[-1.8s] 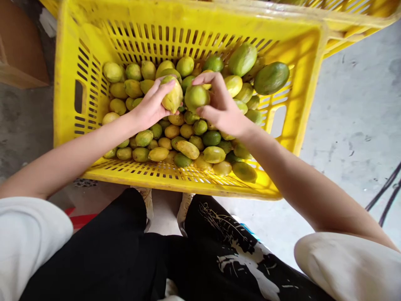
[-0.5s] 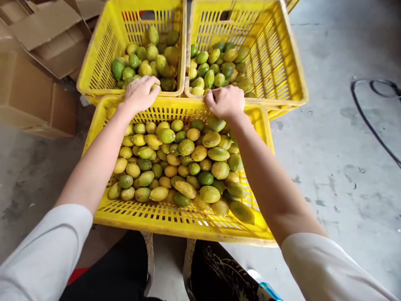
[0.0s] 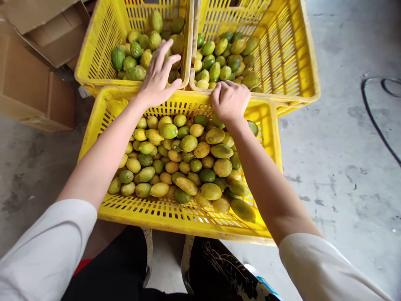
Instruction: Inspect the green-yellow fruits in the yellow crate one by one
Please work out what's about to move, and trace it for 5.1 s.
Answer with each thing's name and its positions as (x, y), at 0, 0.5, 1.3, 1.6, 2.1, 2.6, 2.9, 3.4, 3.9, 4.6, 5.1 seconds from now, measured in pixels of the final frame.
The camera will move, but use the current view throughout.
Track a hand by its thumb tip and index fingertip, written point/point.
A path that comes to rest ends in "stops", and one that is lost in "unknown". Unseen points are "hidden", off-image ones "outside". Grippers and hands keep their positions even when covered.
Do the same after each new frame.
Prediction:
glossy round green-yellow lemon: (169, 130) (169, 130) (169, 130) (169, 130) (169, 130) (166, 158) (164, 157) (165, 171) (164, 131) (173, 154) (168, 171)
elongated ridged yellow lemon: (165, 122) (165, 122) (165, 122) (165, 122) hidden hidden hidden (173, 127) (201, 156) (197, 152) (200, 149)
left hand: (180, 84)/(185, 69) (177, 119)/(179, 98) (166, 175)/(178, 164) (165, 171)/(177, 164) (165, 165)/(177, 161) (164, 155)/(176, 157) (165, 154)/(175, 156) (172, 169)/(176, 158) (166, 138)/(175, 129) (180, 148)/(176, 152) (156, 136)/(173, 145)
right hand: (214, 84)/(206, 90) (207, 95)/(200, 77) (178, 138)/(167, 118) (175, 138)/(163, 126) (154, 127)/(153, 124) (157, 131)/(157, 124) (160, 133)/(158, 122) (164, 132)/(164, 123) (198, 137)/(196, 139) (189, 148)/(190, 146) (196, 143)/(192, 142)

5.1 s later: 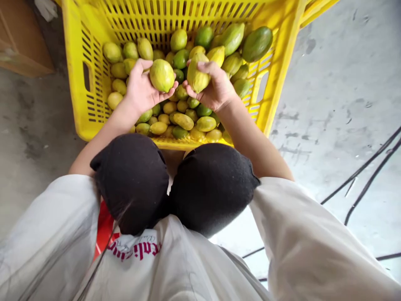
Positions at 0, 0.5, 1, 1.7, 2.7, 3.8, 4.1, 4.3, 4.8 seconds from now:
glossy round green-yellow lemon: (162, 75) (161, 74) (169, 75) (159, 66) (164, 71) (155, 69) (160, 65) (155, 66) (165, 70)
elongated ridged yellow lemon: (199, 73) (195, 71) (202, 71) (210, 56) (204, 61) (210, 65) (205, 62) (209, 61) (203, 70)
left hand: (148, 59)/(168, 68) (167, 45)/(172, 72) (173, 54)/(179, 63) (153, 44)/(164, 53) (159, 59)/(164, 54) (144, 45)/(160, 45) (145, 59)/(164, 48) (139, 45)/(159, 44) (152, 52)/(171, 49)
right hand: (195, 62)/(190, 62) (208, 64)/(188, 76) (198, 62)/(194, 67) (214, 43)/(211, 41) (203, 50)/(201, 42) (213, 41)/(212, 45) (221, 48)/(215, 37) (218, 30)/(205, 43) (209, 44)/(199, 50)

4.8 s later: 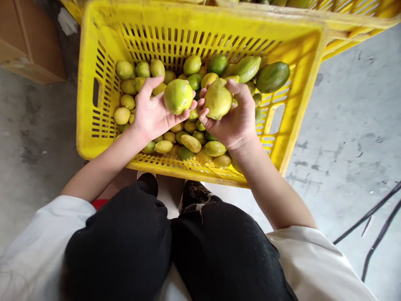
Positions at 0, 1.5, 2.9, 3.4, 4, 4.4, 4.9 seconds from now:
glossy round green-yellow lemon: (178, 96) (168, 98) (176, 103) (184, 109) (186, 110) (178, 93) (176, 103)
elongated ridged yellow lemon: (218, 100) (214, 108) (212, 110) (219, 95) (220, 98) (228, 90) (215, 107)
left hand: (166, 78)/(186, 77) (153, 67)/(176, 67) (185, 89)/(188, 82) (193, 103)/(196, 95) (189, 96)/(194, 93) (171, 78)/(181, 83) (174, 83)/(181, 81)
right hand: (226, 76)/(215, 81) (218, 82)/(214, 83) (213, 90)/(211, 84) (221, 86)/(218, 81) (228, 81)/(225, 74) (235, 73)/(236, 77) (212, 90)/(222, 91)

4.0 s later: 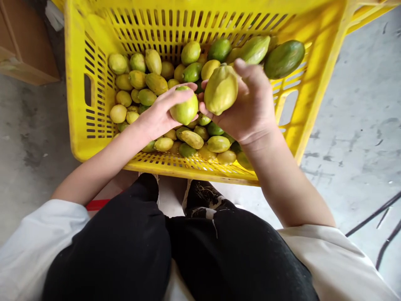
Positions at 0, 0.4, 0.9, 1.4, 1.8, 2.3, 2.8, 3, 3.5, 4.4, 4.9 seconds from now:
glossy round green-yellow lemon: (184, 105) (175, 87) (174, 98) (179, 88) (168, 93) (171, 88) (177, 92) (175, 91) (169, 86) (175, 90) (177, 93)
elongated ridged yellow lemon: (221, 89) (230, 80) (215, 100) (216, 89) (228, 88) (223, 86) (232, 86) (228, 90) (220, 89) (216, 86) (223, 89)
left hand: (187, 90)/(192, 85) (166, 71)/(177, 75) (169, 76)/(178, 73) (168, 76)/(181, 70) (168, 70)/(175, 71) (162, 70)/(177, 69) (165, 76)/(180, 73) (170, 69)/(178, 74) (157, 79)/(169, 71) (163, 77)/(183, 74) (174, 76)/(188, 68)
right hand: (229, 69)/(227, 61) (238, 59)/(239, 64) (212, 80)/(223, 81) (225, 76)/(228, 72) (227, 67)/(224, 72) (237, 72)/(233, 62) (235, 71)/(230, 70) (232, 70)/(225, 75) (235, 73)/(216, 66) (235, 79)/(213, 76) (228, 79)/(216, 74)

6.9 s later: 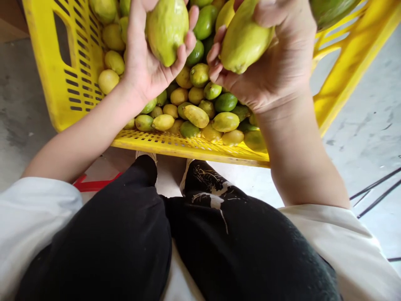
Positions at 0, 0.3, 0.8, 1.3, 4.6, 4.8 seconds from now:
glossy round green-yellow lemon: (167, 28) (175, 39) (181, 28) (168, 38) hidden hidden
elongated ridged yellow lemon: (247, 35) (248, 34) (237, 26) (244, 37) hidden hidden
left hand: outside outside/(189, 16) (160, 6)/(205, 6) (156, 2)/(184, 14) outside (186, 3)/outside
right hand: (251, 1)/(243, 7) outside/(239, 10) (256, 11)/(243, 6) (246, 11)/(244, 11) outside outside

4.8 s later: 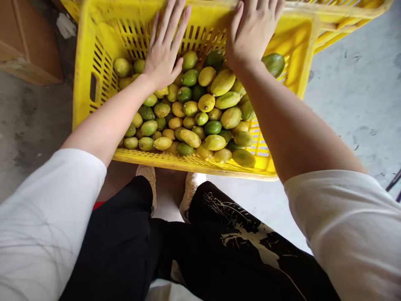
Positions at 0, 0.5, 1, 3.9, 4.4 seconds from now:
left hand: (180, 68)/(186, 23) (181, 90)/(175, 83) (175, 106)/(170, 98) unknown
right hand: (235, 7)/outside (201, 49)/outside (169, 103)/(155, 88) unknown

